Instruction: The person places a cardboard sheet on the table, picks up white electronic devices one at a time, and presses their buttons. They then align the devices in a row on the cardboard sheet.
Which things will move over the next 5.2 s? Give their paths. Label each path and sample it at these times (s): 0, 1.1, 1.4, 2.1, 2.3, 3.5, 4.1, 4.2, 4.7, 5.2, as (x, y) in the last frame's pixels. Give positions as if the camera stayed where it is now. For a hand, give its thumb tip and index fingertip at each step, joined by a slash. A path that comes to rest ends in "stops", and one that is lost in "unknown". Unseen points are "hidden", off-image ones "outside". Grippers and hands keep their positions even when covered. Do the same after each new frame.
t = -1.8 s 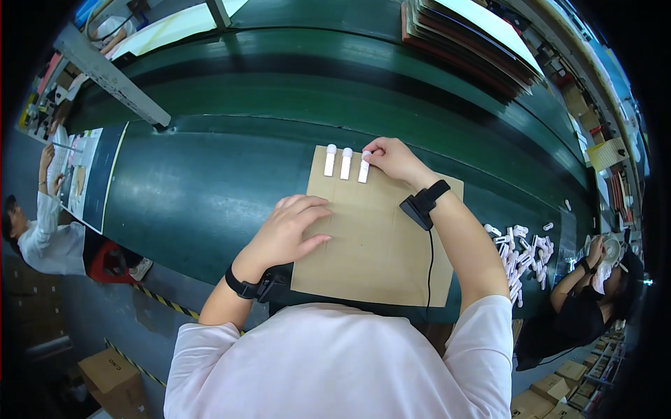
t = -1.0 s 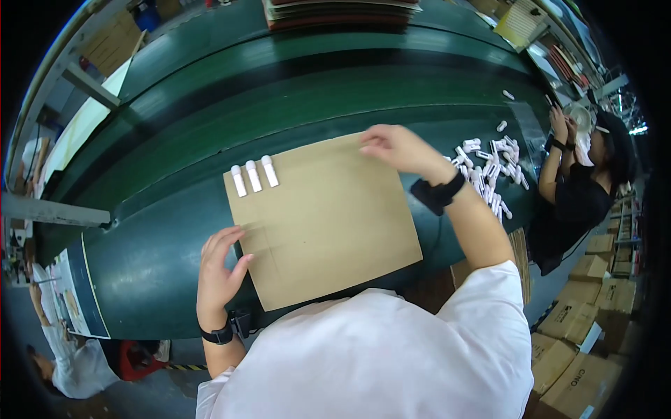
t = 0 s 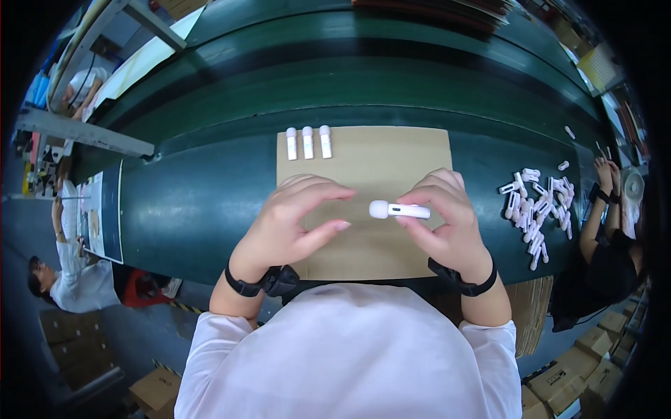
white mini wand device: (399, 211) (358, 205) (349, 203) (337, 217) (337, 223) (340, 224) (347, 146) (349, 144) (348, 143) (344, 141)
left hand: (342, 222)/(347, 194) (344, 220)/(341, 199) (344, 221)/(341, 198) (336, 228)/(336, 209) (340, 234)/(339, 213) (333, 231)/(339, 217) (281, 199)/(275, 187) (281, 198)/(274, 185) (285, 199)/(278, 181) (279, 197)/(275, 179)
right hand: (406, 216)/(406, 206) (365, 219)/(365, 201) (363, 219)/(365, 197) (353, 229)/(356, 208) (356, 233)/(358, 215) (348, 199)/(341, 198) (351, 132)/(354, 131) (352, 129)/(354, 128) (351, 128)/(352, 125) (440, 156)/(442, 153)

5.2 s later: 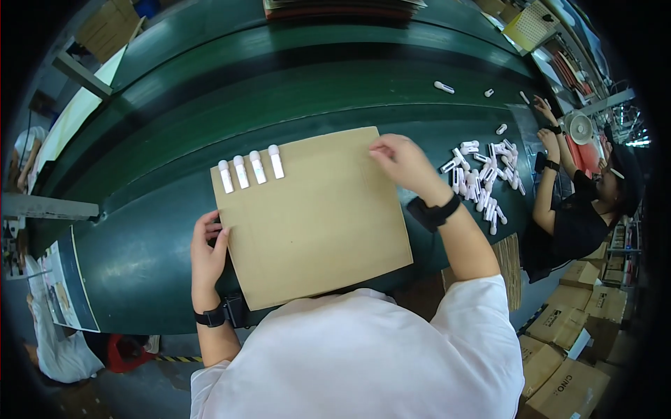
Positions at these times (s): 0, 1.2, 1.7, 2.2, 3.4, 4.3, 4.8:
white mini wand device: hidden (282, 253) (282, 252) (281, 252) (290, 247) (285, 259) (278, 209)
left hand: (227, 231)/(218, 214) (288, 261)/(280, 238) (294, 261)/(282, 239) (288, 257)/(283, 241) (271, 247)/(259, 232) (291, 259)/(291, 240) (263, 257)/(254, 229)
right hand: (374, 152)/(375, 149) (313, 256)/(305, 234) (308, 250)/(304, 234) (310, 249)/(304, 233) (280, 255)/(281, 245) (302, 234)/(285, 218) (288, 195)/(285, 186)

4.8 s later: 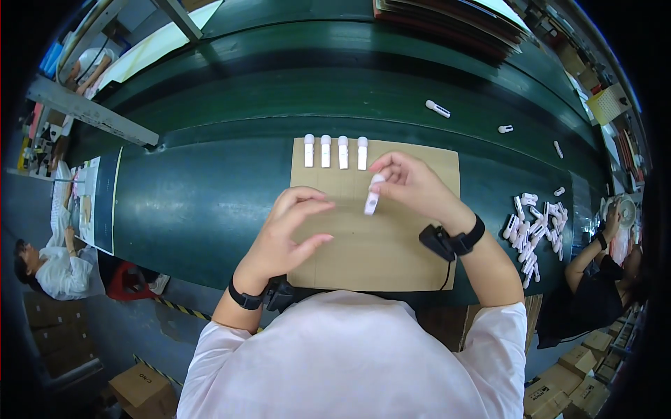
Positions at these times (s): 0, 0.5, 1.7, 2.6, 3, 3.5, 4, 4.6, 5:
white mini wand device: (373, 195) (382, 158) stops
white mini wand device: (438, 109) (438, 109) (384, 95) (384, 240) (373, 239) (370, 239) (376, 244) (374, 230) (399, 164)
left hand: (328, 236)/(333, 207) (286, 224)/(285, 205) (277, 215)/(277, 197) (361, 247)/(361, 222) (357, 246)/(357, 225) (359, 249)/(361, 230) (359, 247)/(364, 231) (350, 248)/(363, 227) (294, 236)/(292, 216)
right hand: (371, 187)/(369, 178) (379, 147)/(384, 145) (397, 115)/(396, 107) (377, 246)/(376, 228) (377, 247)/(382, 228) (375, 245)/(380, 231) (366, 254)/(373, 235) (375, 216)/(363, 206) (400, 157)/(400, 146)

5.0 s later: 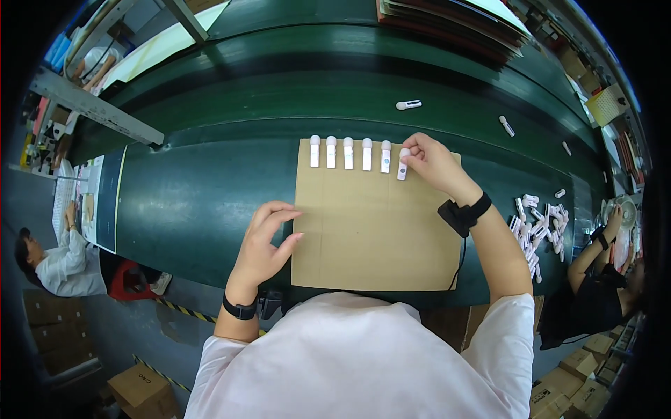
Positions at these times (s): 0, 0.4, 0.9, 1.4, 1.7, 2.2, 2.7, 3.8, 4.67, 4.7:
white mini wand device: (409, 105) (409, 105) (409, 105) (409, 105) (409, 105) (354, 95) (323, 135) (343, 293) (342, 285) (342, 285)
white mini wand device: (506, 126) (506, 126) (506, 126) (506, 126) (489, 114) (480, 108) (487, 248) (379, 327) (388, 292) (388, 292)
left hand: (298, 236)/(297, 215) (287, 232)/(285, 215) (290, 226)/(292, 208) (261, 177)/(263, 162) (284, 111)/(286, 100) (340, 105)/(336, 96) (308, 134)/(311, 128) (338, 301)/(342, 289) (342, 292)/(344, 279) (342, 291)/(344, 279)
right hand: (403, 159)/(403, 148) (402, 150)/(403, 149) (401, 150)/(403, 146) (467, 139)/(470, 134) (479, 127)/(484, 121) (478, 134)/(478, 126) (450, 241)/(452, 227) (387, 300)/(393, 288) (384, 292)/(387, 280) (385, 292)/(387, 280)

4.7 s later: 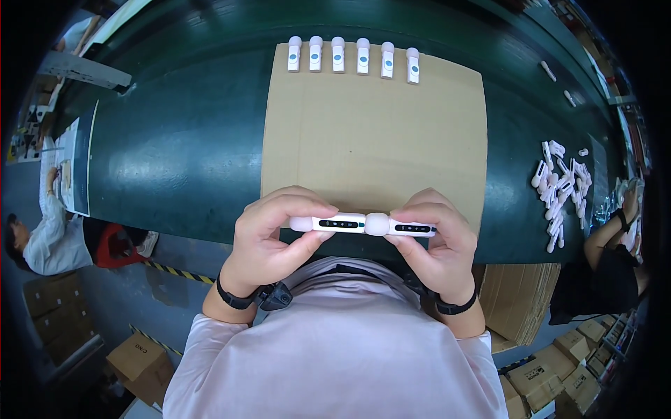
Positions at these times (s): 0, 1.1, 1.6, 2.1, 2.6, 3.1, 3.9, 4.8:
white mini wand device: (328, 222) (305, 254) (305, 246) (306, 244) (304, 233) (307, 228) (169, 142) (111, 186)
white mini wand device: (401, 226) (424, 236) (425, 220) (420, 213) (410, 198) (400, 205) hidden hidden
left hand: (327, 231)/(330, 211) (305, 260)/(304, 239) (307, 253)/(302, 234) (306, 250)/(303, 232) (307, 241)/(301, 219) (308, 237)/(303, 217) (230, 150)/(220, 128) (186, 171)/(173, 155)
right hand: (390, 235)/(395, 215) (409, 267)/(410, 245) (407, 252)/(410, 231) (405, 245)/(406, 225) (398, 235)/(397, 213) (389, 238)/(392, 212) (440, 180)/(423, 120) unknown

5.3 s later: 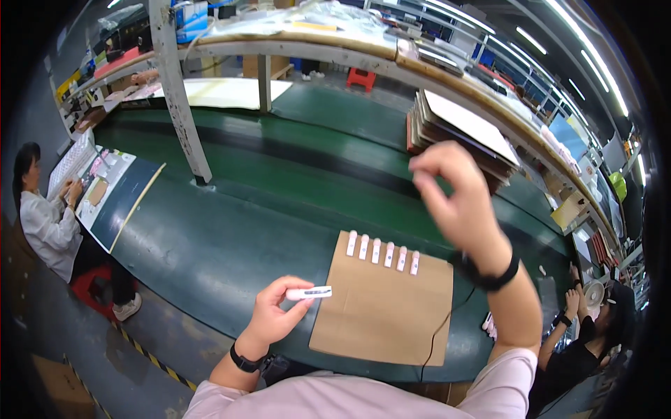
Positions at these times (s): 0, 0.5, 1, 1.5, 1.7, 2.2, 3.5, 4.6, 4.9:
white mini wand device: (309, 293) (376, 305) (424, 287) (431, 272) (431, 271) (432, 263) stops
white mini wand device: (455, 221) (455, 221) (455, 221) (455, 221) (455, 221) (455, 221) (390, 187) (389, 348) (391, 349)
white mini wand device: (470, 229) (470, 229) (470, 229) (470, 229) (470, 229) (470, 229) (456, 201) (429, 347) (429, 349)
left hand: (311, 298)/(310, 283) (366, 314)/(371, 301) (327, 301)/(331, 292) (324, 313)/(327, 286) (327, 317)/(330, 284) (323, 309)/(326, 276) (372, 192)/(373, 189) (372, 353)/(372, 342) (377, 356)/(379, 339)
right hand: (423, 177)/(420, 165) (381, 315)/(385, 301) (419, 293)/(421, 285) (429, 283)/(432, 277) (427, 285)/(429, 278) (430, 277)/(432, 268) (440, 231)/(439, 223) (388, 358)/(395, 345) (391, 361)/(398, 347)

